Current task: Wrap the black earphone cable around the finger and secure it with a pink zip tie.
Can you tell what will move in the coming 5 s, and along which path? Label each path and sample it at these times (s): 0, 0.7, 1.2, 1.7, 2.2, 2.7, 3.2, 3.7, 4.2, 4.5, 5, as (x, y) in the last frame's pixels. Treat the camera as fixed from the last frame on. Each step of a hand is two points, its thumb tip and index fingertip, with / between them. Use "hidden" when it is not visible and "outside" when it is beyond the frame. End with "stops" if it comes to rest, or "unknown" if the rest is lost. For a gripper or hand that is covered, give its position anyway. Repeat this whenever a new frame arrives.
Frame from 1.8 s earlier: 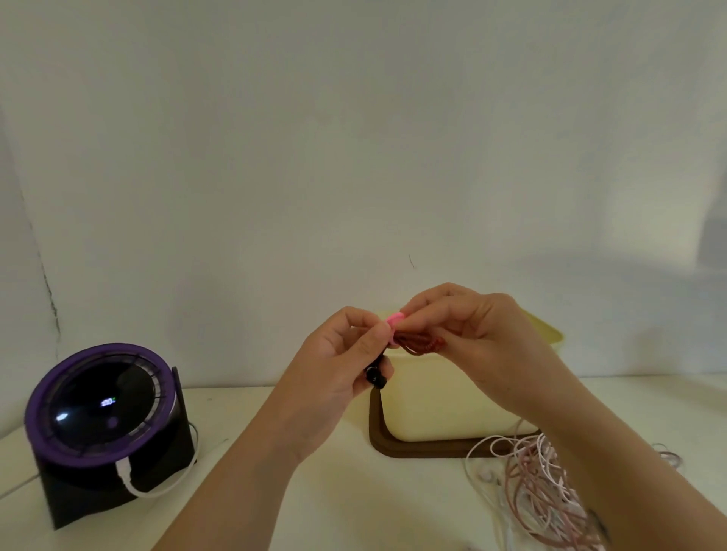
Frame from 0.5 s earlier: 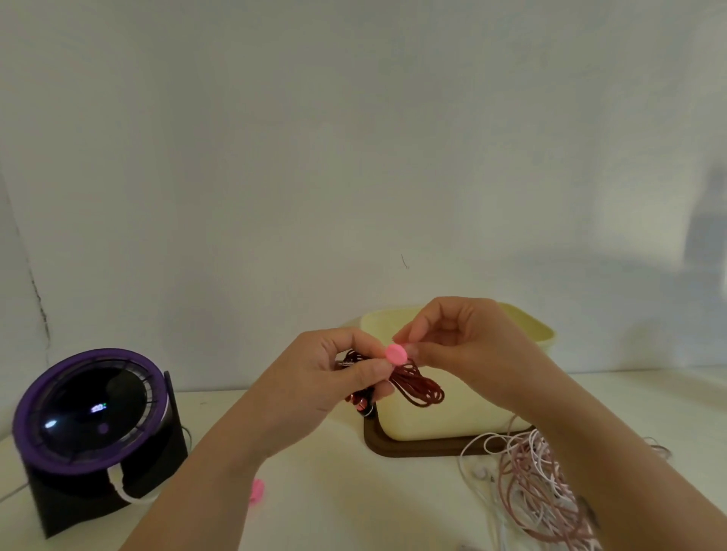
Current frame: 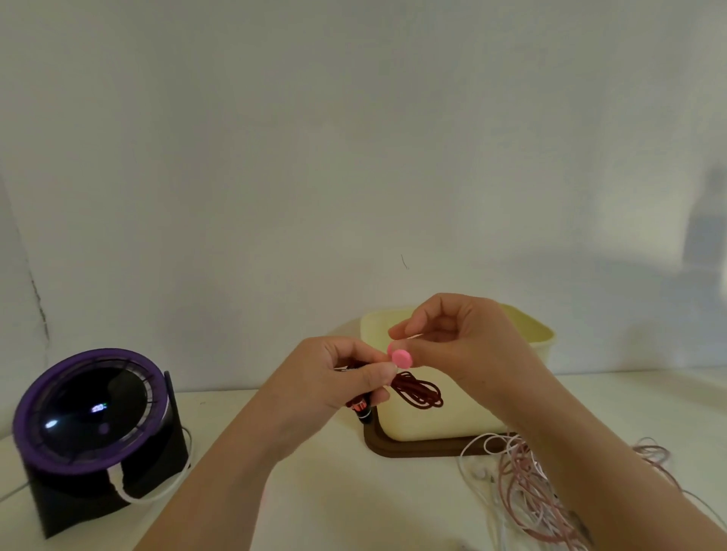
black earphones with dark red cable: (398, 383) (390, 368) (385, 356) (397, 362) (398, 375) (397, 360) (388, 332) (407, 347) (408, 361) (394, 371) (392, 354)
pink zip tie: (401, 359) (388, 342) (389, 334) (397, 333) (392, 345) (399, 347) (388, 340) (408, 367) (400, 368) (408, 379) (387, 360)
left hand: (398, 368)/(399, 372) (391, 349)/(385, 362) (387, 340)/(396, 334) (399, 341)/(406, 337) (401, 344)/(402, 359) (406, 367)/(405, 328) (378, 335)/(382, 339) (405, 356)/(396, 351) (394, 366)/(392, 359) (405, 370)/(398, 366) (372, 344)/(382, 336)
right hand: (391, 357)/(408, 340) (384, 348)/(389, 330) (384, 341)/(388, 326) (396, 349)/(392, 331) (395, 347)/(384, 352) (402, 339)/(398, 344) (386, 355)/(374, 334) (394, 335)/(395, 357) (388, 387)/(392, 367) (393, 390)/(412, 372) (420, 348)/(409, 349)

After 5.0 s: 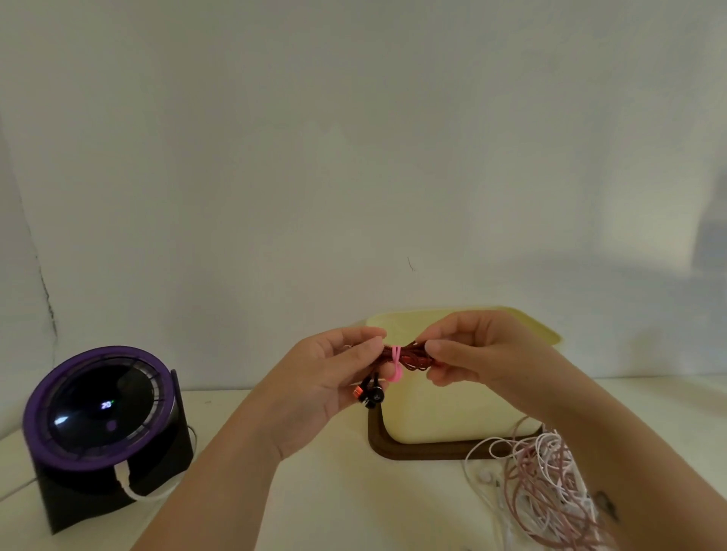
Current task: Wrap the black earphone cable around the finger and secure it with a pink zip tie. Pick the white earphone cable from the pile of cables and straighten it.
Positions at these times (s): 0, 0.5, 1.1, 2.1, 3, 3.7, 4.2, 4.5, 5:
white earphones: hidden hidden hidden (573, 427) (558, 176) (439, 187) (396, 174) (402, 175) (369, 191)
left hand: (380, 346)/(390, 338) (371, 319)/(392, 325) (405, 393)/(410, 353) (566, 442)/(569, 426) (483, 122)/(507, 121) (361, 132)/(379, 159) (295, 143)/(318, 172) (276, 124)/(281, 182) (240, 159)/(272, 203)
right hand: (428, 351)/(417, 351) (412, 355)/(411, 352) (454, 338)/(446, 335) (571, 399)/(565, 399) (597, 154)/(596, 160) (538, 151)/(523, 160) (469, 184)/(477, 195) (520, 171)/(531, 174) (569, 205)/(541, 203)

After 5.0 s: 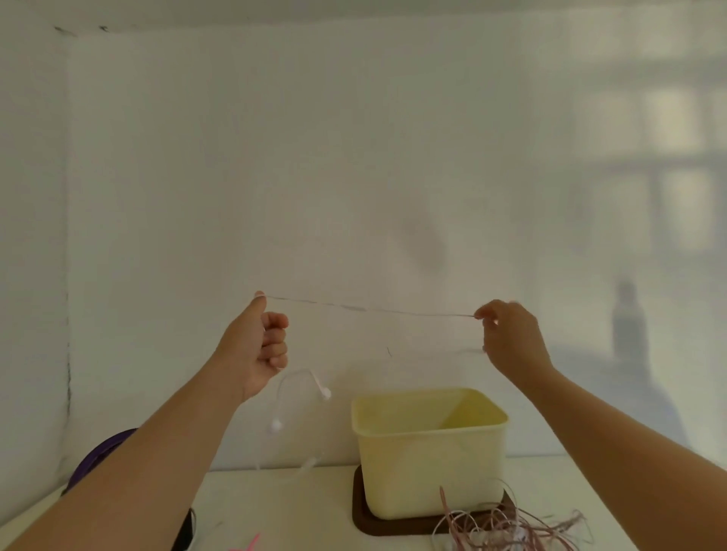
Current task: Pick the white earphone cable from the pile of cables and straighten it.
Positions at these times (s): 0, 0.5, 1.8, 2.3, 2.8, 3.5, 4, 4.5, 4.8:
white earphones: (352, 308) (328, 324) (300, 316) (272, 316) (280, 322) (313, 323) (325, 334) (349, 339) (355, 326)
left hand: (265, 289)/(286, 321) (312, 307)/(337, 331) (285, 281)/(294, 313) (247, 285)/(266, 305) (217, 339)/(232, 364) (291, 337)/(301, 345) (297, 357)/(299, 362) (339, 391)/(332, 395) (338, 366)/(327, 369)
right hand: (494, 316)/(476, 312) (343, 385)/(344, 337) (370, 441)/(358, 427) (299, 368)/(287, 352) (344, 305)/(329, 323) (349, 288)/(337, 307) (387, 303)/(374, 313) (378, 289)/(371, 295) (378, 270)/(372, 275)

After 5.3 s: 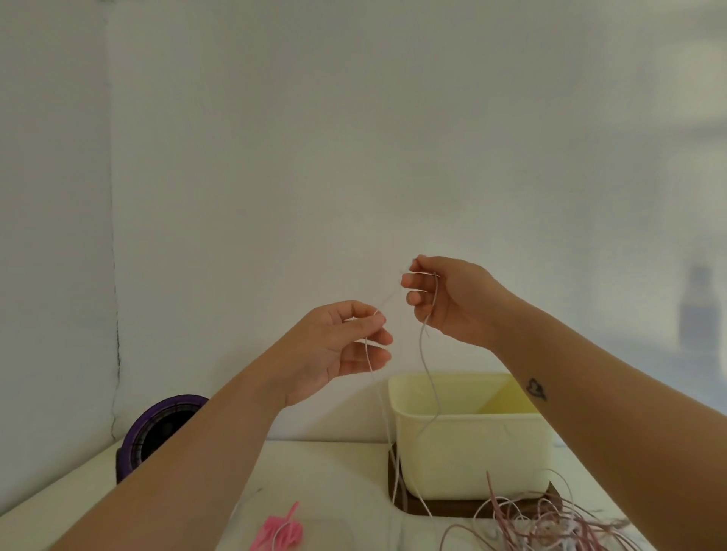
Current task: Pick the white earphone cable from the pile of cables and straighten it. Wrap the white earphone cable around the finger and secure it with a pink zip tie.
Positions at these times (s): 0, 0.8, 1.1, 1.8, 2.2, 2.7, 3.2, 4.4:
white earphones: (389, 299) (360, 330) (350, 305) (336, 317) (357, 355) (360, 388) (344, 386) (395, 433)
left hand: (386, 318)/(387, 325) (386, 354)/(394, 361) (323, 315)/(327, 332) (297, 293)/(299, 305) (362, 315)/(370, 321) (377, 343)/(411, 359) (329, 341)/(358, 335) (399, 403)/(423, 409)
right hand: (416, 262)/(411, 268) (375, 292)/(367, 311) (444, 262)/(430, 273) (472, 369)/(467, 385) (399, 309)/(385, 312) (389, 305)/(373, 328) (350, 416)/(346, 445) (394, 390)/(414, 428)

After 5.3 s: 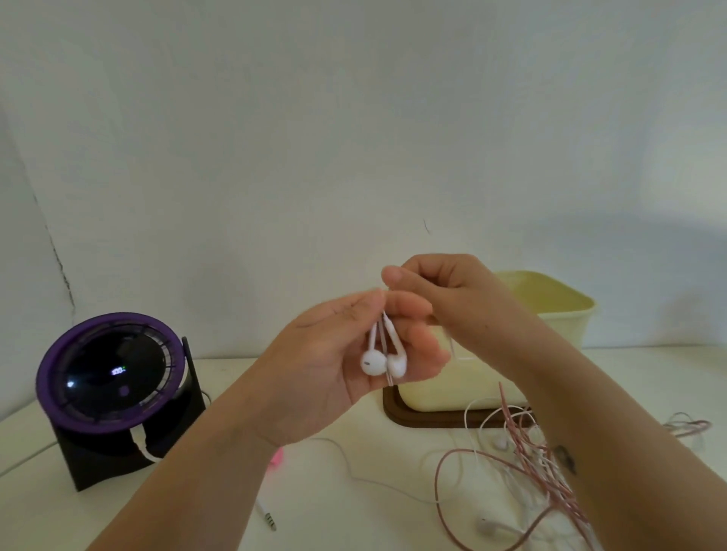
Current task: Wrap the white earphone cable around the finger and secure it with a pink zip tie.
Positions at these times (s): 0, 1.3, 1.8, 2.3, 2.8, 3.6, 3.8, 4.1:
white earphones: (384, 350) (351, 340) (382, 356) (328, 309) (370, 350) (365, 343) (324, 299) (341, 335)
left hand: (390, 293)/(436, 310) (348, 296)/(387, 304) (384, 313)/(434, 343) (315, 271)/(354, 263) (374, 296)/(427, 329) (369, 278)/(420, 315) (310, 257)/(361, 247) (341, 288)/(382, 305)
right hand: (376, 273)/(393, 312) (367, 337)/(376, 376) (396, 251)/(397, 293) (349, 348)/(345, 376) (370, 274)/(375, 311) (379, 268)/(381, 305) (348, 342)/(345, 378) (362, 292)/(362, 330)

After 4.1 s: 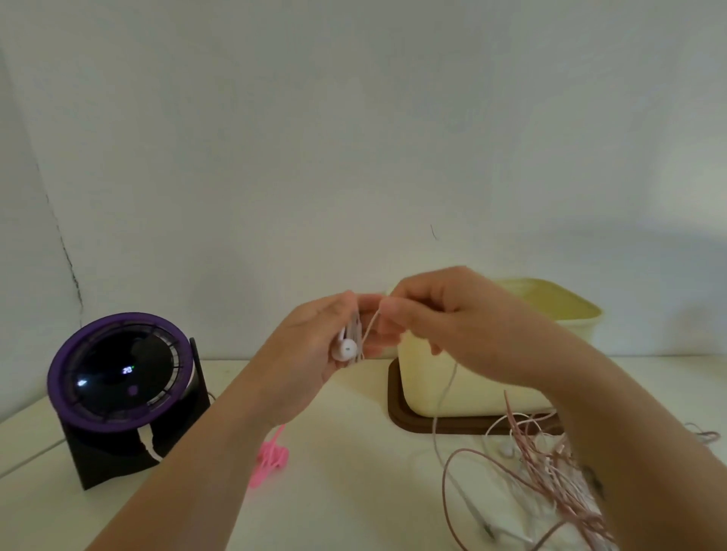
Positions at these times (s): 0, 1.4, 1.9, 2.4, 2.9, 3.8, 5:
white earphones: (352, 339) (361, 344) (370, 347) (380, 328) (379, 322) (381, 336) (323, 404)
left hand: (351, 293)/(392, 310) (365, 298)/(352, 341) (380, 299)/(355, 336) (367, 296)/(383, 322) (362, 295)/(385, 322) (382, 313)/(390, 297) (343, 388)/(348, 429)
right hand: (374, 296)/(374, 335) (373, 301)/(380, 321) (378, 342)/(373, 353) (391, 316)/(392, 330) (375, 312)/(370, 295) (385, 311)/(383, 315) (350, 384)/(336, 375)

